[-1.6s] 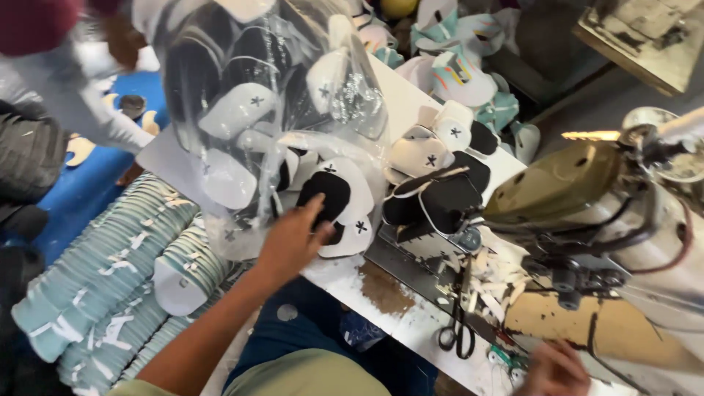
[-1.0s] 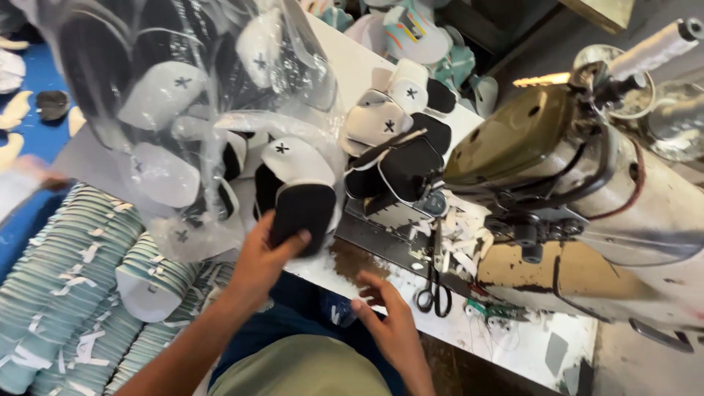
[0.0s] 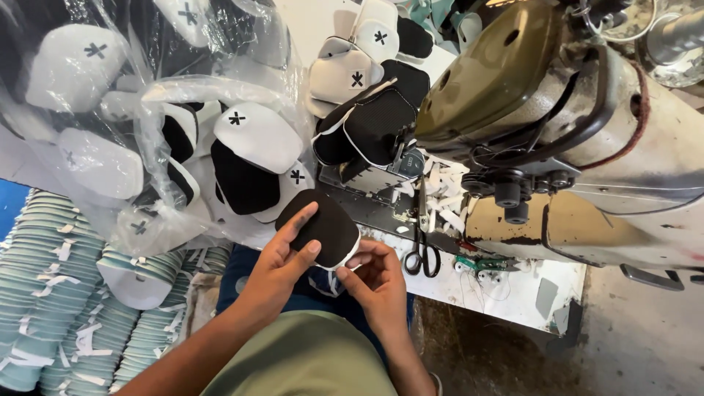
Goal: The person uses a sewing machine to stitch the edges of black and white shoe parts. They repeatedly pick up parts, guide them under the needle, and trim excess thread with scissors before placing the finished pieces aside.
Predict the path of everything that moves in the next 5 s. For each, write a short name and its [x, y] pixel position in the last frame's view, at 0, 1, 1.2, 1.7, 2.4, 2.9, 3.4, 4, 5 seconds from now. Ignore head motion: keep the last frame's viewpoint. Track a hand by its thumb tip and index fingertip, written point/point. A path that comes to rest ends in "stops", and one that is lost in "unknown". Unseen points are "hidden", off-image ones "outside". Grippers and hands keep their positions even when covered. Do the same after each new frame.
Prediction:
black and white shoe tongue: [319, 229] [292, 224] [309, 232] [332, 249] [336, 233] [342, 232] [358, 226] [360, 175] [361, 142]
left hand: [317, 246]/[318, 209] [297, 246]/[294, 206] [311, 253]/[314, 217] [319, 290]/[344, 244] [327, 267]/[345, 241] [349, 271]/[361, 240] [366, 260]/[381, 220] [372, 205]/[377, 155] [366, 165]/[385, 130]
right hand: [342, 272]/[358, 248] [448, 218]/[439, 212] [397, 234]/[400, 220] [366, 268]/[370, 240] [339, 281]/[341, 273] [361, 272]/[375, 237] [390, 228]/[387, 217] [393, 178]/[408, 198] [386, 180]/[403, 198]

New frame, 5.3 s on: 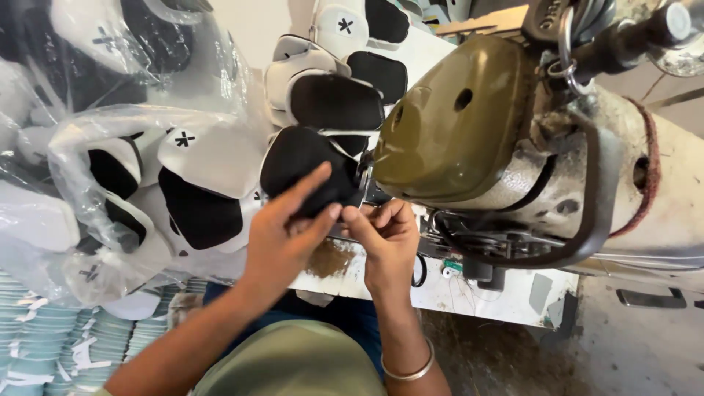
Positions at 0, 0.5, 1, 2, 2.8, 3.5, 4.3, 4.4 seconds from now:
black and white shoe tongue: [308, 173] [315, 189] [329, 176] [345, 135] stops
black and white shoe tongue: [211, 160] [211, 160] [211, 160] [215, 139] [320, 270] [304, 257] stops
left hand: [337, 216]/[330, 171] [319, 228]/[315, 200] [341, 219]/[341, 191] [235, 145]/[185, 110] [280, 252]/[292, 230] [281, 275]/[296, 237] [307, 287]/[323, 262] [304, 294]/[323, 263]
right hand: [361, 206]/[383, 220] [371, 201]/[388, 222] [365, 205]/[384, 221] [608, 271]/[669, 288] [346, 260]/[348, 235] [348, 277]/[350, 272] [347, 290]/[358, 291] [346, 294]/[358, 292]

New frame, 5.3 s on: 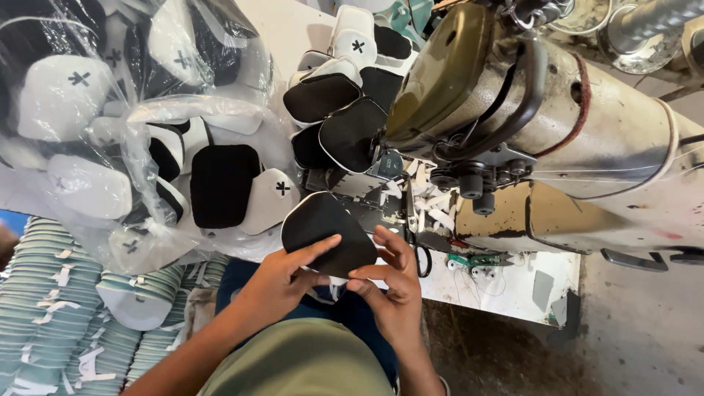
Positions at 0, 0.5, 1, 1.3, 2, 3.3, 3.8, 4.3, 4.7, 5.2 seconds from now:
black and white shoe tongue: [328, 236] [325, 240] [350, 242] [352, 216] [345, 169] [334, 157] [351, 154] [357, 134] [346, 133] [345, 116]
left hand: [318, 280]/[338, 239] [329, 280]/[338, 254] [351, 288]/[362, 246] [367, 266]/[363, 218] [345, 217]/[357, 172] [327, 196]/[323, 176] [357, 207]/[358, 183] [364, 181]/[365, 157] [336, 188]/[342, 162] [231, 213]/[174, 180]
right hand: [346, 288]/[352, 278] [335, 296]/[341, 287] [372, 252]/[374, 234] [371, 214]/[369, 212] [366, 210]/[385, 215] [377, 185]/[394, 202] [373, 194]/[394, 207] [566, 241]/[594, 254] [562, 253]/[596, 269] [359, 257]/[370, 245]

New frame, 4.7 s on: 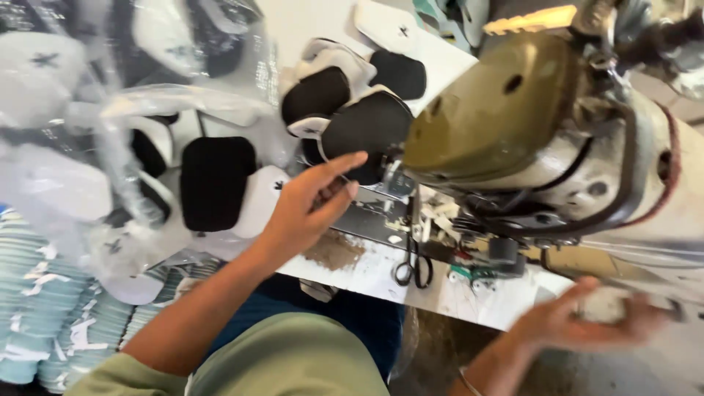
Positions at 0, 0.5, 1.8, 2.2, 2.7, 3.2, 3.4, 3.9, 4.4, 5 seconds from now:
black and white shoe tongue: [365, 135] [365, 115] stops
black and white shoe tongue: [217, 184] [218, 172] [331, 269] [351, 234] [354, 184] [365, 164] [364, 152] [342, 131] [335, 153] [354, 181]
left hand: [348, 190]/[356, 161] [231, 205]/[169, 166] [328, 306]/[346, 270] [371, 283]/[378, 236] [355, 222]/[363, 173] [354, 204]/[378, 158] [353, 188]/[378, 146] [360, 188]/[360, 140] [327, 175]/[315, 134] [365, 234]/[364, 207]
right hand: [594, 281]/[630, 301] [367, 261]/[379, 249] [359, 281]/[366, 279] [386, 221]/[389, 221] [380, 206]/[405, 210] [380, 211]/[400, 219] [381, 202]/[403, 213] [389, 187]/[406, 211] [385, 186]/[408, 210] [389, 198]/[414, 213]

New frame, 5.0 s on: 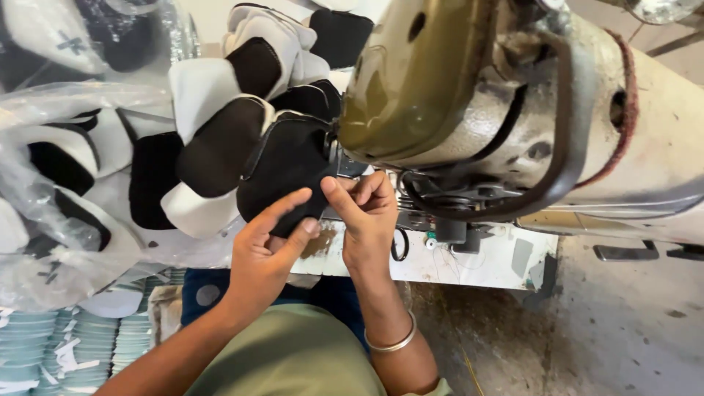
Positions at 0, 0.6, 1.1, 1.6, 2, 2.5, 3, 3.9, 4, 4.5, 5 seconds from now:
black and white shoe tongue: [286, 174] [290, 132] [305, 120] [283, 121] stops
black and white shoe tongue: [199, 209] [199, 209] [199, 209] [158, 193] [179, 202] [242, 261] [245, 269] [242, 265] [242, 263] [244, 265] [233, 268]
left hand: [310, 229]/[307, 199] [316, 183]/[315, 151] [304, 146]/[314, 127] [209, 216]/[178, 182] [207, 222]/[147, 179] [244, 281]/[245, 271] [247, 281]/[269, 244] [234, 278]/[256, 235] [234, 282]/[256, 234] [239, 274]/[261, 233] [236, 276]/[258, 235]
right hand: [331, 186]/[361, 199] [470, 214]/[493, 224] [547, 234]/[581, 246] [366, 127]/[362, 110] [352, 66]/[350, 54] [307, 240]/[285, 238] [297, 270]/[290, 257] [300, 276]/[311, 255] [302, 275]/[306, 254] [298, 273]/[299, 254] [279, 297]/[276, 280]

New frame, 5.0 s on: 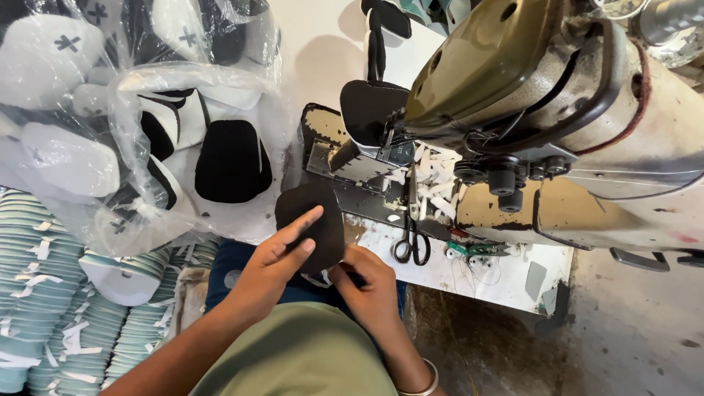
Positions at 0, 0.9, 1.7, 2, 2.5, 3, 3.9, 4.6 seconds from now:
black and white shoe tongue: [310, 228] [310, 232] [311, 233] [317, 234] [326, 241] [329, 236] [348, 188] [358, 145]
left hand: [305, 241]/[321, 214] [316, 254]/[323, 227] [316, 252]/[328, 232] [322, 259]/[333, 238] [336, 271]/[347, 241] [334, 272]/[347, 239] [368, 228]/[370, 182] [363, 185]/[373, 139]
right hand: [332, 270]/[331, 254] [327, 270]/[330, 260] [332, 266]/[339, 269] [335, 274]/[348, 274] [355, 248]/[353, 235] [355, 267]/[358, 252] [378, 191]/[391, 190] [375, 189]/[392, 194]

